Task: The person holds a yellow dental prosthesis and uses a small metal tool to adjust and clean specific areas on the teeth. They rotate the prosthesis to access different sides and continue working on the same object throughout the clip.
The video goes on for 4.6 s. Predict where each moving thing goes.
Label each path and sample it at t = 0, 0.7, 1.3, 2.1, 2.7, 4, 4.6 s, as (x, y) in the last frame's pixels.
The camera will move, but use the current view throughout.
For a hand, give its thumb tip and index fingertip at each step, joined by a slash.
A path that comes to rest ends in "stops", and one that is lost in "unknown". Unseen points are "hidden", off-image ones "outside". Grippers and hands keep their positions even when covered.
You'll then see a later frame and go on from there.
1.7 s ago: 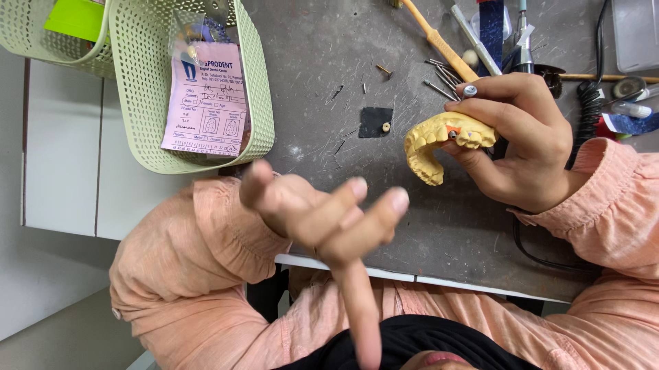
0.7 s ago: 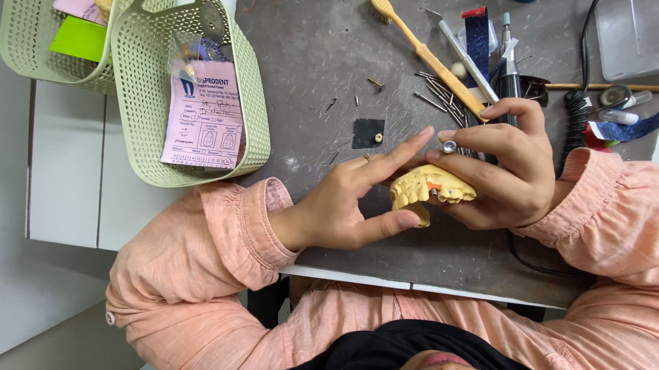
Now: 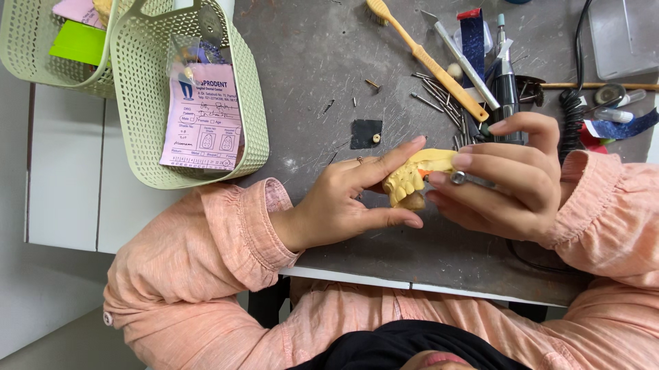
yellow dental model: (414, 173) (405, 166) (402, 175) (397, 178) (398, 179) (414, 181) (426, 196)
small metal screwdriver: (457, 178) (435, 142) (432, 139) (427, 136) (419, 196) (443, 224) (443, 224)
left hand: (411, 230)/(419, 140) (416, 204)/(417, 139) (415, 198)/(414, 152) (415, 196)/(411, 162) (401, 187)/(413, 164) (409, 217)/(425, 156) (412, 230)/(429, 174)
right hand: (437, 194)/(441, 179) (427, 162)/(439, 155) (424, 165)/(434, 156) (422, 173)/(431, 158) (435, 170)/(432, 158) (440, 190)/(449, 172) (435, 212)/(454, 172)

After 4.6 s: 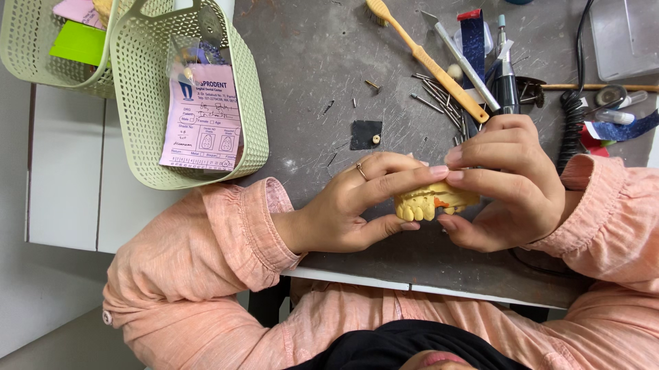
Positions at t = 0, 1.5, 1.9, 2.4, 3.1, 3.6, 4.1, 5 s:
yellow dental model: (430, 198) (403, 174) (403, 174) (403, 176) (405, 178) (404, 178) (404, 178) (405, 193)
small metal screwdriver: (445, 230) (447, 223) (456, 173) (440, 137) (436, 146) (432, 148) (436, 149) (414, 170)
tiny metal screw: (354, 103) hidden hidden hidden (405, 158) (402, 156) hidden hidden
left hand: (415, 231)/(433, 175) (345, 99)/(346, 95) (394, 169)/(390, 158) (391, 169)/(389, 160) (391, 166)/(396, 154) (394, 163)/(398, 147) (394, 169)/(393, 136) (402, 170)/(400, 153)
right hand: (438, 213)/(458, 174) (483, 218)/(457, 208) (469, 181)/(447, 136) (439, 151)/(460, 119) (434, 158)/(451, 128) (433, 158)/(453, 130) (436, 160)/(457, 129) (421, 177)/(424, 167)

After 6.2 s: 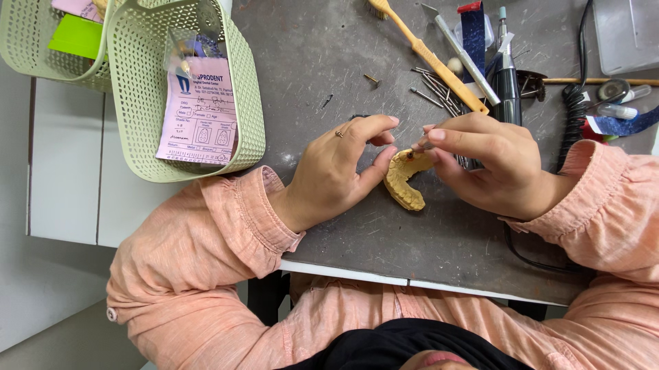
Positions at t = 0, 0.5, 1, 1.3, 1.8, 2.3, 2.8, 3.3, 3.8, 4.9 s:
small metal screwdriver: (424, 143) (418, 148) (416, 148) (422, 151) (429, 151) (434, 146) (434, 152) (428, 150) (433, 144) (423, 141)
left hand: (393, 153)/(390, 119) (393, 153)/(394, 119) (394, 154)/(395, 117) (393, 154)/(395, 117) (404, 183)/(407, 117) (409, 213)/(411, 122) (402, 215)/(409, 134) (407, 214)/(403, 126) (409, 212)/(407, 122) (408, 211)/(403, 130)
right hand: (432, 149)/(435, 130) (425, 153)/(426, 136) (420, 155)/(424, 134) (428, 152)/(428, 135) (434, 154)/(428, 134) (429, 157)/(441, 123) (427, 161)/(434, 140) (427, 156)/(433, 133) (448, 154)/(436, 112) (429, 164)/(441, 95)

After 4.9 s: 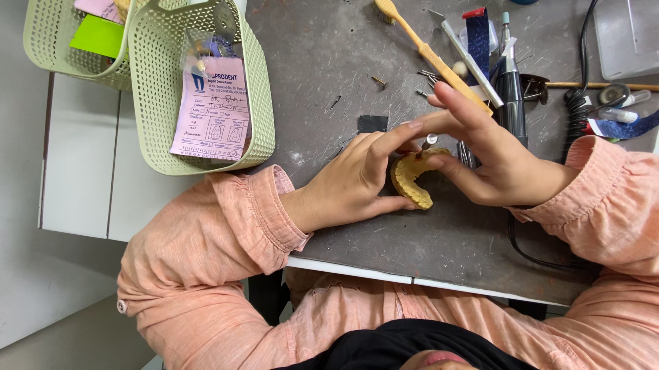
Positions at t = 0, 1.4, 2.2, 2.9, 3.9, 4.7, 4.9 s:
yellow dental model: (408, 173) (409, 172) (409, 176) (422, 180) (410, 179) (432, 159) (430, 161)
small metal screwdriver: (428, 143) (432, 142) (439, 156) (460, 174) (441, 147) (498, 119) (487, 133)
left hand: (413, 212)/(409, 132) (411, 212)/(411, 132) (410, 214)/(412, 143) (423, 211)/(413, 169) (419, 213)/(416, 117) (411, 198)/(417, 179) (413, 202)/(417, 187)
right hand: (433, 166)/(446, 98) (434, 168)/(454, 82) (434, 172)/(422, 152) (426, 173)/(453, 161) (427, 160)/(433, 145) (481, 120)/(475, 109) (472, 136)/(459, 122)

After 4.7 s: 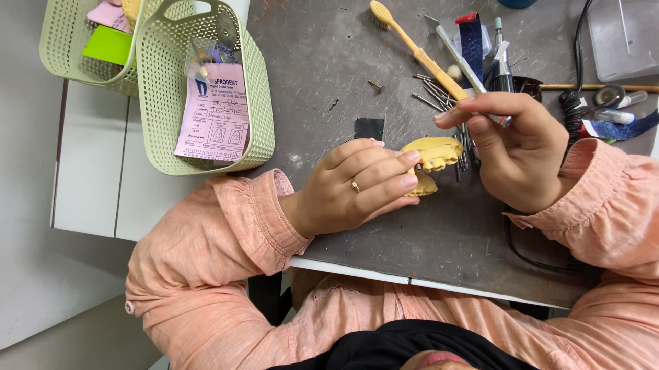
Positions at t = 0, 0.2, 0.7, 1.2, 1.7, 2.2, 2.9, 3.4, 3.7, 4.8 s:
yellow dental model: (427, 158) (426, 160) (426, 161) (424, 147) (429, 125) (428, 134) (449, 164) (448, 180) (448, 181) (426, 161)
small metal screwdriver: (492, 118) (481, 132) (461, 140) (457, 125) hidden hidden (483, 121) (474, 137) (473, 138) (495, 150)
left hand: (408, 197)/(413, 178) (410, 200)/(412, 186) (410, 201)/(410, 188) (412, 196)/(411, 176) (409, 186)/(379, 114) (328, 126)/(377, 100) (409, 205)/(411, 146) (409, 223)/(413, 168) (408, 224)/(413, 171) (407, 208)/(415, 158)
right hand: (476, 120)/(470, 109) (467, 135)/(454, 122) (462, 151)/(444, 132) (440, 163)/(442, 102) (444, 137)/(445, 100) (431, 178)/(440, 160) (479, 195)/(478, 136) (485, 211)/(470, 150) (484, 213)/(471, 152) (511, 142)/(510, 110)

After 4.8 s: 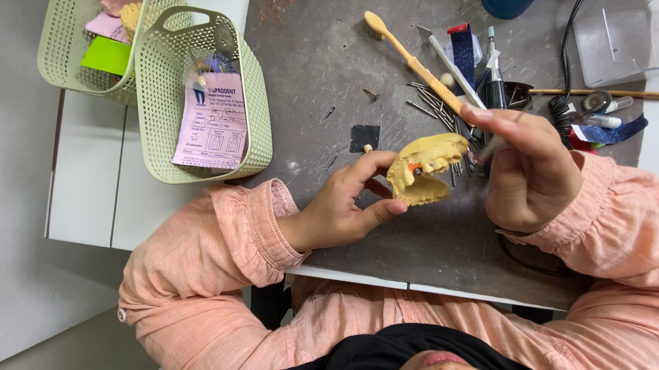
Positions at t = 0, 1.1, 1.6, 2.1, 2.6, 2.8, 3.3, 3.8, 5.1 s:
yellow dental model: (420, 162) (418, 159) (428, 164) (426, 165) (426, 162) (422, 158) (422, 160) (424, 162) (418, 179)
small metal screwdriver: (487, 151) (439, 192) (451, 197) (453, 187) (453, 189) (450, 187) (450, 186) (448, 187) (472, 200)
left hand: (402, 210)/(409, 160) (413, 208)/(398, 155) (417, 213)/(402, 163) (418, 212)/(401, 163) (418, 208)/(402, 161) (416, 203)/(398, 160) (416, 206)/(398, 160) (419, 208)/(400, 162) (416, 206)/(408, 189)
right hand: (503, 143)/(500, 112) (446, 222)/(457, 216) (459, 216)/(468, 214) (457, 208)/(468, 201) (455, 210)/(468, 199) (455, 214)/(466, 201) (451, 211)/(464, 197) (449, 207)/(463, 194) (469, 205)/(486, 192)

